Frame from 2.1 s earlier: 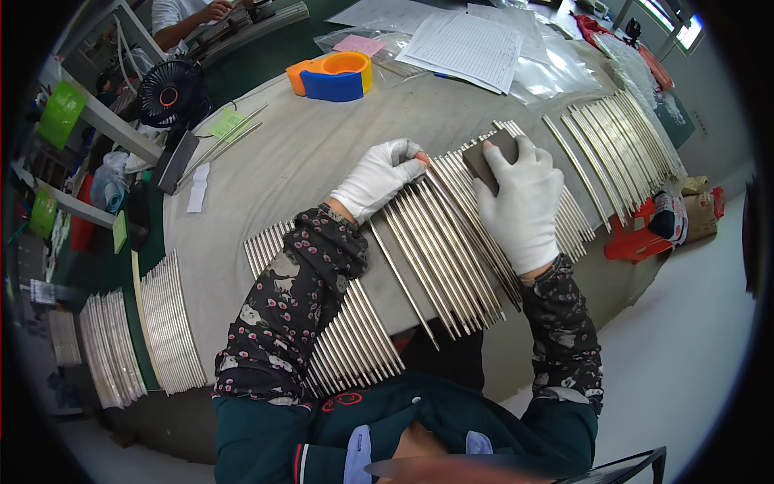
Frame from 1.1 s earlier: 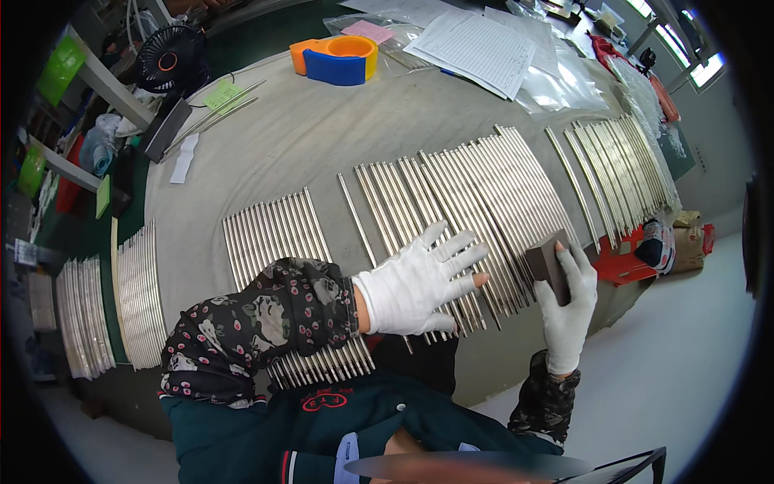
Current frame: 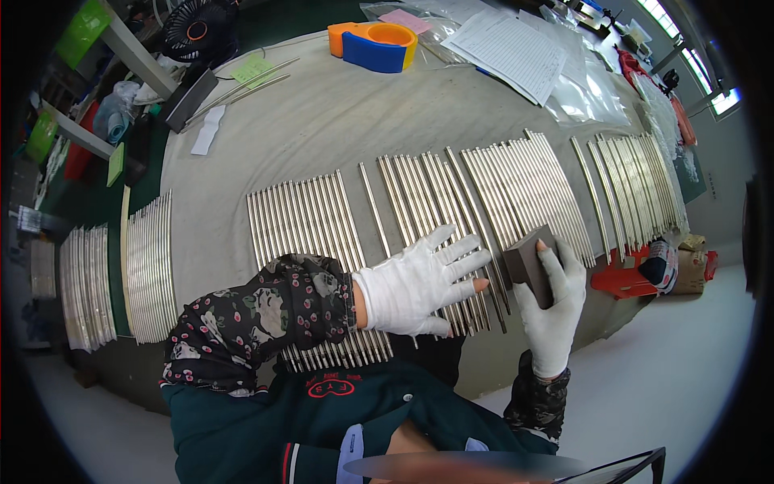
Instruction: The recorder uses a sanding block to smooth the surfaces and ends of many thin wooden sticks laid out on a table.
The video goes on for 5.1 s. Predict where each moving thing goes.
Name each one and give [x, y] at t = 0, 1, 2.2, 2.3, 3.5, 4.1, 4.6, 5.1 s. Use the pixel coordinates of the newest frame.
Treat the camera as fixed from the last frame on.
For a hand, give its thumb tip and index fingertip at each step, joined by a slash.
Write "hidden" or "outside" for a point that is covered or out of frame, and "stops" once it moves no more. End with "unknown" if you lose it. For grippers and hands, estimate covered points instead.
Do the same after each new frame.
dark brown sanding block: [532, 264] [488, 172] [484, 268] [486, 269] [501, 273] [479, 270] [382, 314] [381, 313]
row of thin shiny sticks: [429, 224] [423, 221] [413, 235] [389, 249] [370, 246] [358, 248] [321, 278] [321, 278]
left hand: [445, 333]/[480, 282] [449, 328]/[480, 276] [389, 327]/[427, 275] [373, 353]/[411, 302] [416, 352]/[450, 302] [371, 346]/[405, 290] [306, 177]/[309, 158] [311, 173]/[309, 159]
right hand: [522, 289]/[541, 247] [477, 192]/[491, 156] [468, 291]/[491, 249] [470, 291]/[492, 249] [487, 297]/[510, 254] [466, 295]/[484, 246] [382, 367]/[369, 305] [382, 356]/[371, 303]

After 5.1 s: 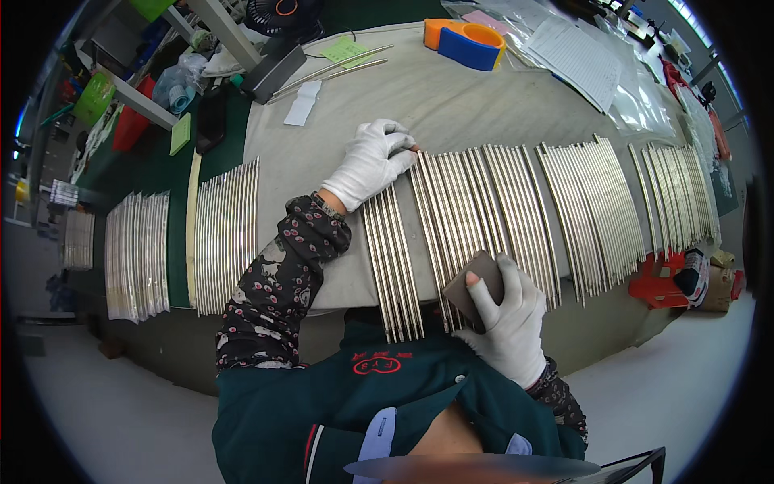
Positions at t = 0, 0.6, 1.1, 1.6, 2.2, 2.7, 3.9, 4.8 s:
dark brown sanding block: [473, 289] [503, 258] [471, 179] [463, 179] [470, 182] [473, 189] [560, 247] [499, 267]
left hand: [409, 155]/[406, 142] [427, 161]/[425, 162] [438, 160]/[436, 169] [434, 164]/[431, 172] [437, 161]/[432, 168] [433, 161]/[427, 167] [449, 202]/[448, 159] [428, 176]/[433, 157]
right hand: [464, 333]/[470, 278] [493, 294]/[512, 233] [461, 204]/[475, 159] [451, 211]/[460, 167] [460, 211]/[469, 167] [463, 218]/[473, 178] [544, 271]/[566, 225] [482, 304]/[497, 253]

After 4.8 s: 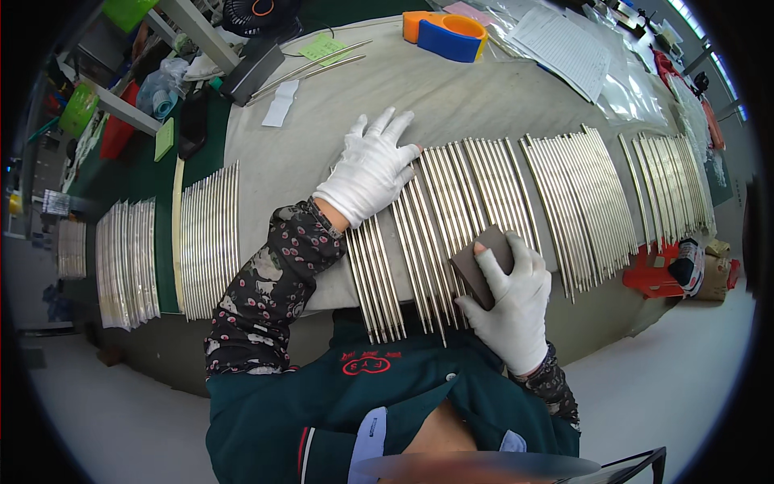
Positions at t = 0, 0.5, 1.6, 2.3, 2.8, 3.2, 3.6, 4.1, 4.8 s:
dark brown sanding block: [483, 264] [480, 263] [488, 241] [498, 225] [522, 229] [562, 235] [569, 242] [559, 238] [588, 231]
row of thin shiny sticks: [460, 224] [459, 223] [459, 223] [459, 223] [474, 225] [475, 225] [476, 226] [461, 228] [441, 229]
left hand: [408, 172]/[413, 152] [410, 156]/[404, 145] [414, 140]/[408, 136] [424, 158]/[423, 137] [460, 204]/[455, 148] [479, 339]/[509, 284] [474, 340]/[513, 313] [445, 355]/[482, 323] [438, 359]/[480, 315]
right hand: [467, 302]/[479, 249] [465, 302]/[480, 246] [466, 268]/[493, 219] [485, 252]/[506, 204] [507, 256]/[529, 208] [546, 259]/[572, 212] [553, 265]/[580, 222] [545, 262]/[569, 215] [573, 249]/[597, 207]

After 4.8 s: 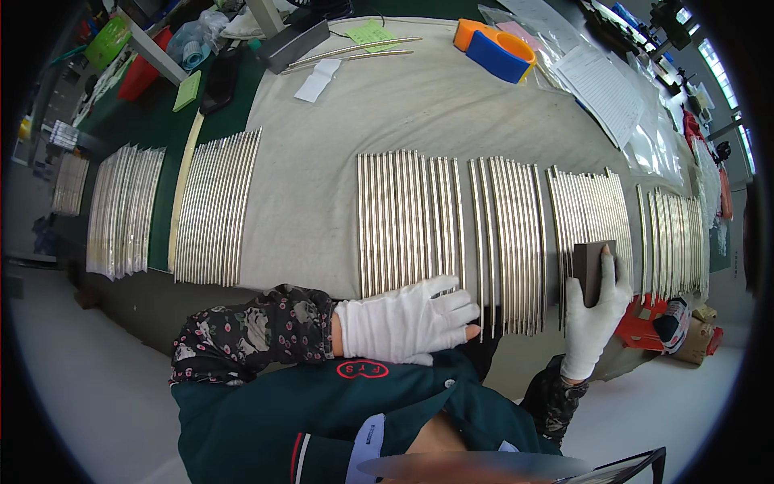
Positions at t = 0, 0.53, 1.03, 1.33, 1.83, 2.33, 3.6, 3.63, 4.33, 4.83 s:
dark brown sanding block: [593, 270] [627, 238] [641, 220] [645, 234] [645, 234] [645, 234] [645, 234] [645, 234] [644, 211] [664, 216]
row of thin shiny sticks: [453, 240] [450, 238] [457, 235] [450, 241] [464, 249] [450, 255] [456, 267] stops
left hand: [424, 367]/[474, 332] [433, 363]/[482, 321] [454, 366]/[499, 334] [422, 363]/[474, 319] [409, 324]/[428, 247] [403, 184]/[401, 136] [423, 244]/[448, 194] [423, 244]/[448, 194] [420, 239]/[448, 192] [449, 217]/[441, 149]
right hand: [574, 284]/[605, 249] [618, 246]/[640, 230] [633, 215]/[657, 205] [558, 263]/[583, 220] [463, 369]/[467, 294] [475, 264]/[496, 189] [532, 268]/[557, 225] [539, 268]/[565, 228] [632, 215]/[656, 208] [648, 231]/[669, 216]

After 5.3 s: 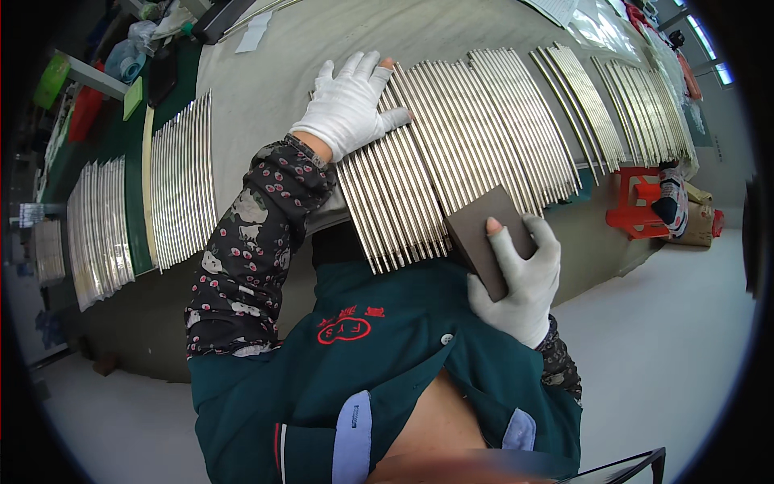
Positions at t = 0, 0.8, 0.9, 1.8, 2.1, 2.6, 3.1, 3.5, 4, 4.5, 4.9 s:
dark brown sanding block: [492, 240] [470, 251] [462, 224] [452, 205] [469, 228] [484, 244] [463, 246] [493, 249] [468, 234] [483, 243] [493, 243]
right hand: [478, 277]/[493, 223] [459, 274]/[471, 229] [453, 252]/[464, 205] [444, 239]/[451, 185] [463, 262]/[467, 212] [473, 280]/[488, 229] [459, 276]/[461, 230] [485, 280]/[497, 232] [462, 262]/[467, 215] [478, 273]/[484, 228] [487, 277]/[494, 228]

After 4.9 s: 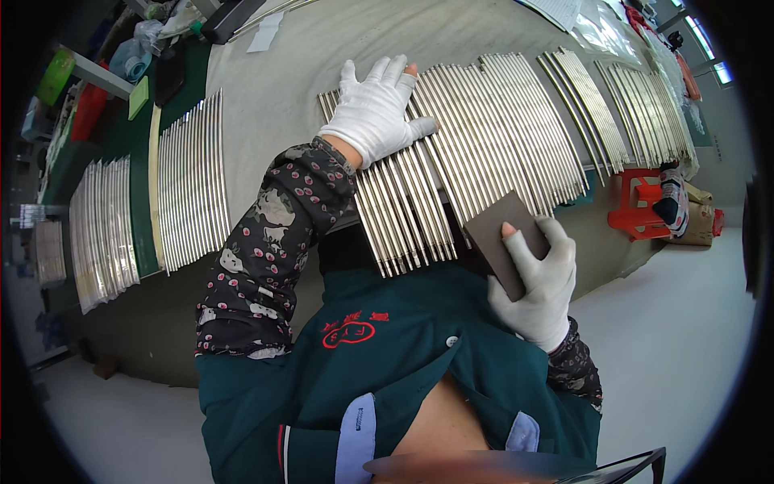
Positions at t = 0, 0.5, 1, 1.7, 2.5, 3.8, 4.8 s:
dark brown sanding block: [508, 243] [486, 242] [466, 234] [445, 229] [455, 236] [459, 179] [438, 146]
single thin shiny stick: hidden hidden hidden hidden [403, 170] [391, 160] [383, 156]
left hand: [433, 123]/[408, 66] [419, 128]/[395, 71] [427, 126]/[400, 69] [428, 122]/[403, 68] [369, 99]/[354, 79] [341, 49]/[340, 55] [332, 49]/[321, 59]
right hand: [500, 278]/[509, 228] [480, 277]/[486, 226] [464, 269]/[465, 218] [435, 258]/[439, 203] [440, 281]/[460, 218] [443, 215]/[473, 155] [428, 179]/[444, 123]

